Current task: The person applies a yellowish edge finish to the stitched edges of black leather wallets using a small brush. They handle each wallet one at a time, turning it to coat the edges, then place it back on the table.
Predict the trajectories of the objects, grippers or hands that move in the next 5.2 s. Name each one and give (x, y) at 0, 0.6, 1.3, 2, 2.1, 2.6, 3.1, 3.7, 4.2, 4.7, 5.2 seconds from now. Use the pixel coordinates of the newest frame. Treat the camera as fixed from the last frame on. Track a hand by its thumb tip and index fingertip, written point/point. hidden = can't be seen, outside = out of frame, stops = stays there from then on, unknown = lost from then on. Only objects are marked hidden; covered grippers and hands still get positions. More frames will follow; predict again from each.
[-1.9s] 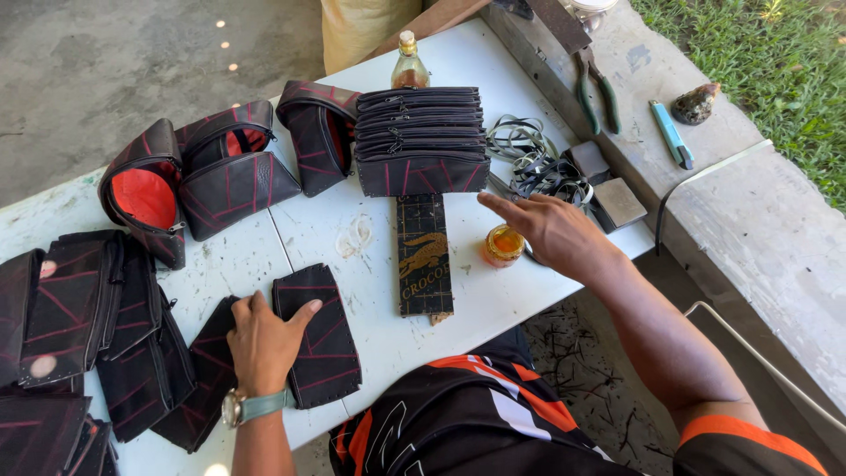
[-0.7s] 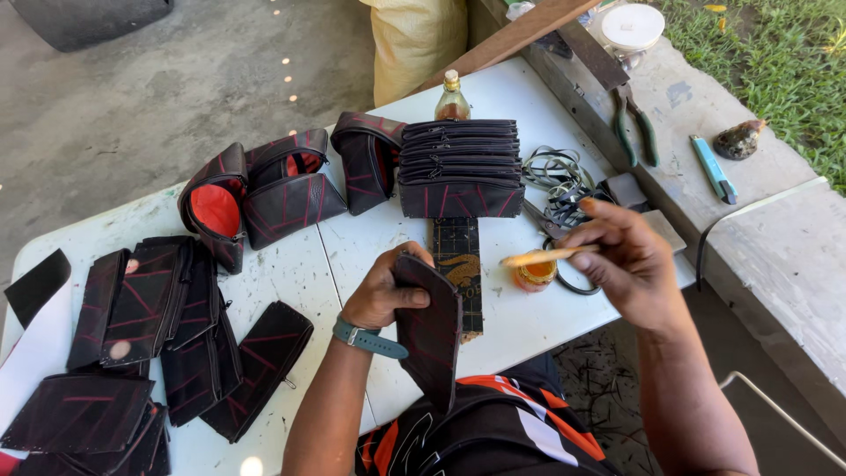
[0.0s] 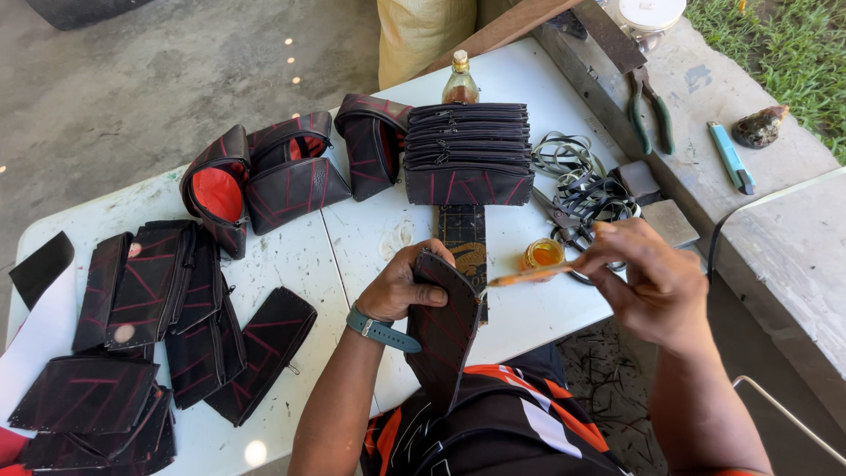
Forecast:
black leather wallet with red lines: (444, 328) (443, 328) (435, 327) (429, 280) (429, 277) (417, 319) (422, 330) (404, 305) (342, 311) (337, 286) (402, 251)
small orange pencil-like brush: (542, 274) (542, 292) (544, 298) (510, 270) (504, 268) (563, 262) (523, 275) (561, 232) (595, 226) (627, 220) (606, 239)
left hand: (447, 299)/(448, 271) (450, 308)/(452, 280) (447, 310)/(450, 286) (424, 268)/(407, 264) (425, 266)/(409, 260) (410, 289)/(403, 274) (418, 302)/(417, 278) (402, 288)/(393, 273) (364, 339)/(358, 309) (365, 313)/(351, 280) (410, 274)/(410, 250)
right hand: (578, 270)/(594, 222) (575, 294)/(588, 236) (580, 298)/(580, 260) (516, 286)/(537, 269) (508, 282)/(524, 265) (583, 272)/(626, 221) (543, 282)/(561, 227) (576, 234)/(595, 185) (554, 241)/(555, 214) (654, 221)/(682, 198) (632, 244)/(661, 214)

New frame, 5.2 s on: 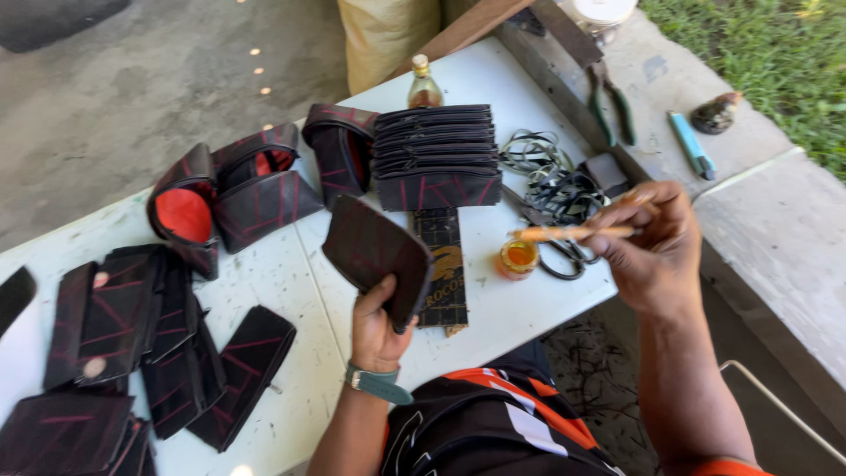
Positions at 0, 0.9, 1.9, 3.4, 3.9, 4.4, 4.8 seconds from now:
black leather wallet with red lines: (379, 258) (375, 258) (364, 261) (353, 260) (331, 291) (351, 296) (338, 261)
small orange pencil-like brush: (576, 233) (534, 283) (537, 282) (500, 289) (492, 279) (477, 278) (535, 255)
left hand: (389, 281)/(388, 256) (396, 291)/(390, 257) (392, 295)/(383, 264) (385, 291)/(369, 262) (376, 290)/(362, 275) (387, 289)/(376, 275) (365, 284)/(352, 256)
right hand: (602, 236)/(629, 204) (558, 286)/(595, 243) (566, 275)/(575, 238) (523, 296)/(527, 281) (493, 291)/(507, 271) (481, 289)/(481, 281) (548, 256)/(574, 221)

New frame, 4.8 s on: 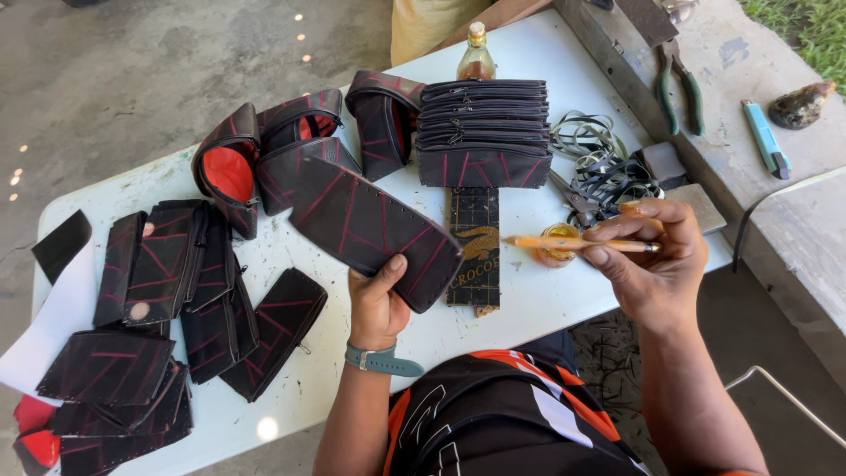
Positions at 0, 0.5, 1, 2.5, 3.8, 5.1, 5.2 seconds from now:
black leather wallet with red lines: (375, 233) (395, 240) (400, 243) (390, 246) (427, 190) (427, 217) (425, 217)
small orange pencil-like brush: (580, 243) (524, 260) (546, 256) (615, 229) (660, 209) (546, 265) (551, 264)
left hand: (400, 259)/(389, 229) (411, 265)/(405, 240) (414, 268)/(414, 241) (409, 278)/(403, 249) (453, 232)/(445, 201) (438, 247)/(440, 219) (436, 248)/(439, 221)
right hand: (595, 245)/(628, 210) (541, 267)/(563, 233) (567, 261)/(600, 233) (616, 235)/(629, 203) (665, 219)/(706, 187) (566, 273)/(592, 246) (572, 274)/(596, 251)

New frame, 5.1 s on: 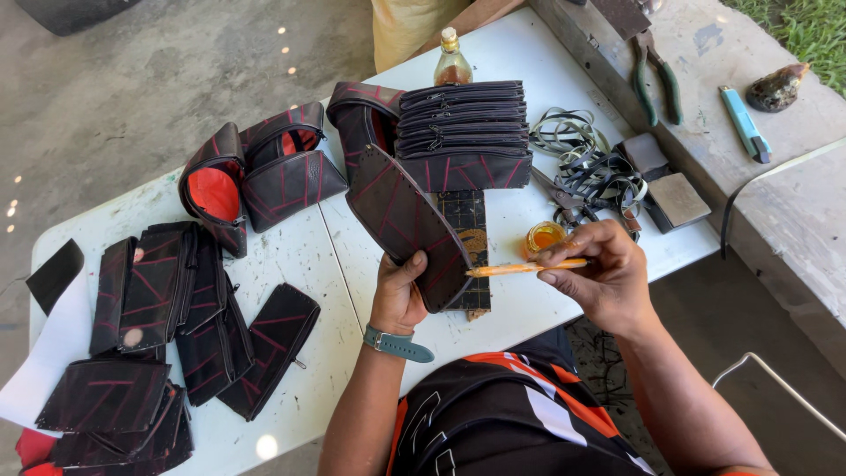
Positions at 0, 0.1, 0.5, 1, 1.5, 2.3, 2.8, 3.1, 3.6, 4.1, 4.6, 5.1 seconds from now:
black leather wallet with red lines: (408, 225) (407, 226) (403, 229) (392, 229) (391, 229) (393, 231) (410, 243) (417, 262) (422, 270) (372, 278) (377, 280) (419, 266)
small orange pencil-like brush: (527, 267) (529, 267) (535, 283) (516, 280) (520, 288) (516, 292) (477, 260) (512, 243) (554, 219) (563, 209) (531, 207) (531, 207)
left hand: (421, 254)/(422, 226) (419, 255)/(421, 228) (416, 261)/(416, 231) (413, 263)/(407, 229) (408, 265)/(407, 235) (408, 266)/(408, 239) (414, 276)/(419, 237) (417, 296)/(420, 239) (420, 299)/(426, 259) (366, 291)/(356, 260) (364, 278)/(359, 262) (419, 268)/(410, 244)
right hand: (548, 275)/(571, 246) (553, 275)/(574, 251) (573, 287)/(602, 249) (556, 275)/(572, 248) (565, 269)/(570, 243) (570, 260)/(566, 238) (531, 263)/(544, 238) (535, 258)/(549, 236) (544, 248)/(551, 227) (568, 225)/(591, 167) (540, 283)/(546, 246) (551, 288)/(545, 227)

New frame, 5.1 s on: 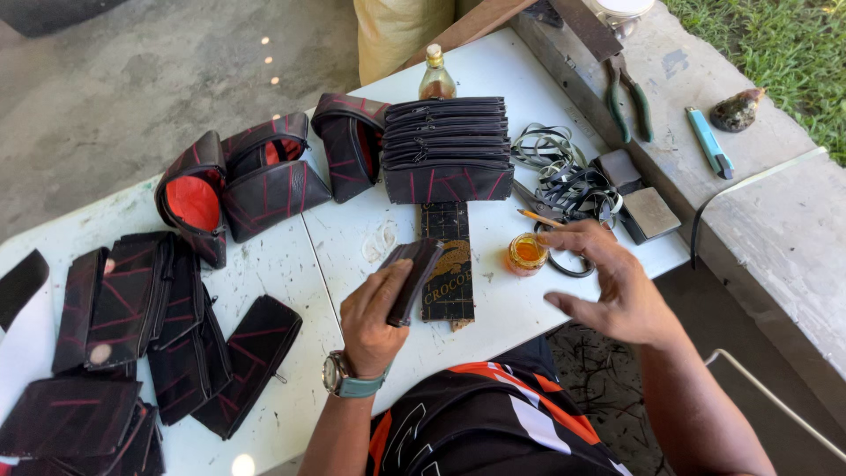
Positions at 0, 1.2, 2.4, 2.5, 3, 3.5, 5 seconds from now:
black leather wallet with red lines: (414, 279) (429, 272) (435, 336) (438, 331) (436, 303) (429, 301) (425, 310)
left hand: (414, 281)/(405, 257) (420, 282)/(420, 253) (425, 344)/(436, 322) (436, 345)/(431, 325) (407, 320)/(419, 280) (420, 306)/(409, 276) (426, 314)/(410, 288)
right hand: (546, 300)/(540, 240) (481, 355)/(439, 318) (524, 335)/(486, 287) (543, 337)/(498, 288) (488, 361)/(449, 311) (478, 358)/(448, 306) (510, 319)/(497, 260)

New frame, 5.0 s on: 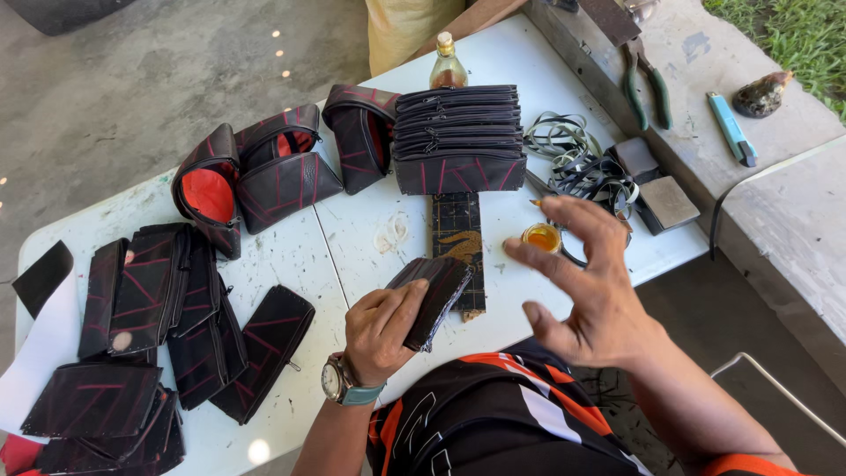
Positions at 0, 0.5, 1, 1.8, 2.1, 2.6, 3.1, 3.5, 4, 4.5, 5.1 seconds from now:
black leather wallet with red lines: (434, 299) (426, 300) (361, 297) (431, 298) (433, 296) (434, 281) (435, 292) (430, 299) (430, 291) (434, 301) (408, 270)
left hand: (435, 303)/(419, 276) (426, 305)/(411, 282) (374, 311)/(356, 293) (427, 301)/(438, 254) (427, 294)/(446, 259) (427, 282)/(439, 258) (427, 292)/(441, 264) (421, 299)/(439, 267) (425, 290)/(437, 264) (430, 298)/(439, 267) (396, 292)/(410, 255)
right hand: (519, 306)/(506, 247) (512, 287)/(502, 244) (537, 282)/(542, 250) (521, 298)/(484, 225) (519, 309)/(479, 270) (495, 355)/(453, 321) (492, 332)/(459, 294) (502, 299)/(467, 256) (487, 323)/(439, 295) (498, 281)/(474, 228) (550, 263)/(538, 248)

